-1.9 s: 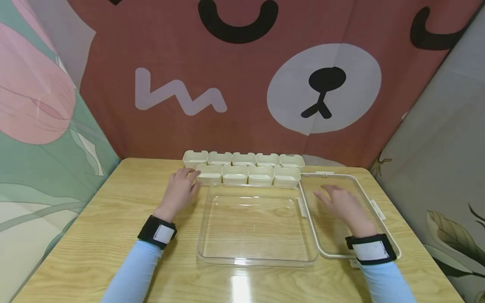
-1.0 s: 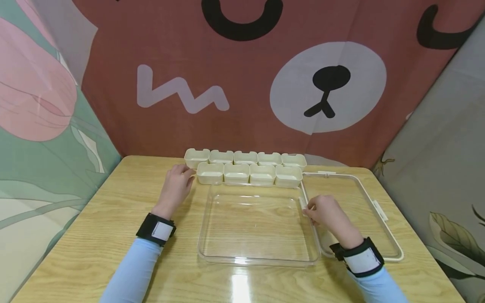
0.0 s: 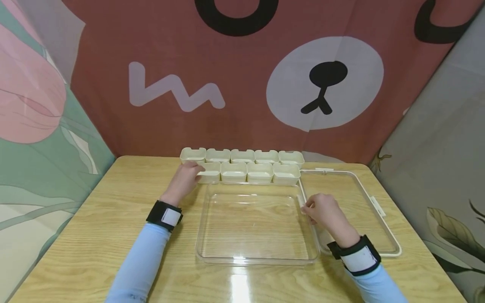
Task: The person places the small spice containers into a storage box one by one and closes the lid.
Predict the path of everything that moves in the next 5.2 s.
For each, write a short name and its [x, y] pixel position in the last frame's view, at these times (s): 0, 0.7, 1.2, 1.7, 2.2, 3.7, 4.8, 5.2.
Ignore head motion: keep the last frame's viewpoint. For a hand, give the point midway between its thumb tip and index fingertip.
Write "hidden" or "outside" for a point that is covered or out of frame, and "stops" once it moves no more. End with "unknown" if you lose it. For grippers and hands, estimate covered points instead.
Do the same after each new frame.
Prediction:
small cream spice container: [208, 173] [208, 173] [203, 171] [199, 164] [211, 173] [228, 194] stops
left hand: [204, 174] [206, 177] [201, 177] [198, 176] [207, 184] [219, 198] [222, 201] [222, 202]

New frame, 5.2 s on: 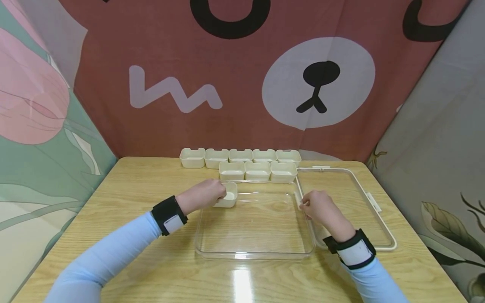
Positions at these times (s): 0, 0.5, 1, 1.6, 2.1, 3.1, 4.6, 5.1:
left hand: [220, 199] [220, 201] [219, 201] [222, 201] [223, 201] [222, 171] stops

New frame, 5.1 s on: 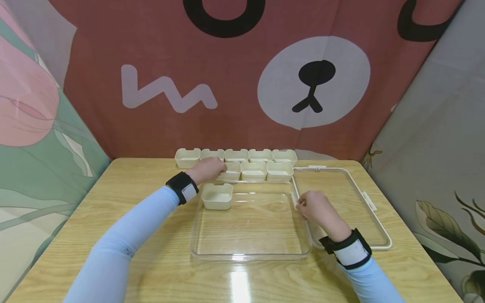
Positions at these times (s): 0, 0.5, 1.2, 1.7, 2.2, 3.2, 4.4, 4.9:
small cream spice container: [230, 172] [229, 169] [232, 168] [235, 171] [243, 175] [254, 186] [259, 193] [256, 195]
left hand: [220, 173] [222, 171] [224, 172] [225, 176] [233, 179] [244, 191] [251, 197] [248, 199]

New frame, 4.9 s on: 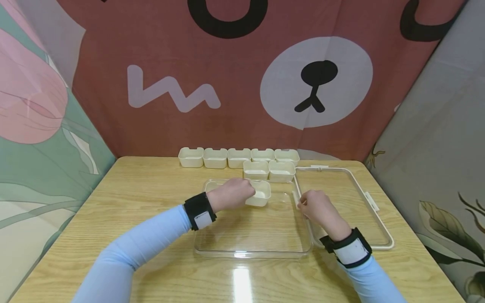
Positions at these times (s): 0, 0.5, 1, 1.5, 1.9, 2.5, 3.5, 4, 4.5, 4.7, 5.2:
left hand: [249, 197] [246, 198] [245, 199] [244, 198] [246, 198] [245, 198] [247, 195] [253, 181] [255, 170] [253, 168] [249, 169]

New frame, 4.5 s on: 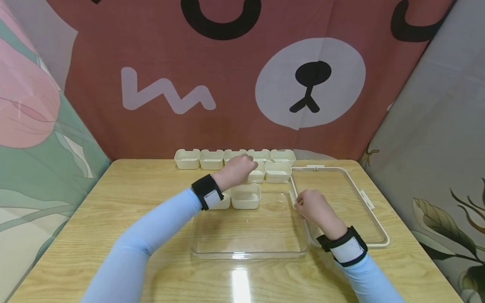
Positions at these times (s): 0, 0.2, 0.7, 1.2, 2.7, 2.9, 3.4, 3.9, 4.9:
small cream spice container: [255, 173] [255, 173] [255, 173] [255, 172] [255, 171] [255, 171] [256, 167] [259, 167] [275, 172]
left hand: [251, 170] [249, 168] [246, 169] [246, 172] [246, 171] [247, 172] [247, 171] [250, 170] [261, 177]

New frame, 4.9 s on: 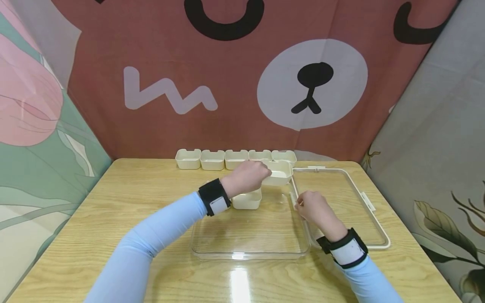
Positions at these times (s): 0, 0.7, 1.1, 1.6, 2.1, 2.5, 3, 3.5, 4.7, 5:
small cream spice container: [277, 173] [280, 183] [282, 187] [282, 190] [282, 193] [280, 194] stops
left hand: [262, 178] [266, 187] [267, 191] [266, 194] [268, 196] stops

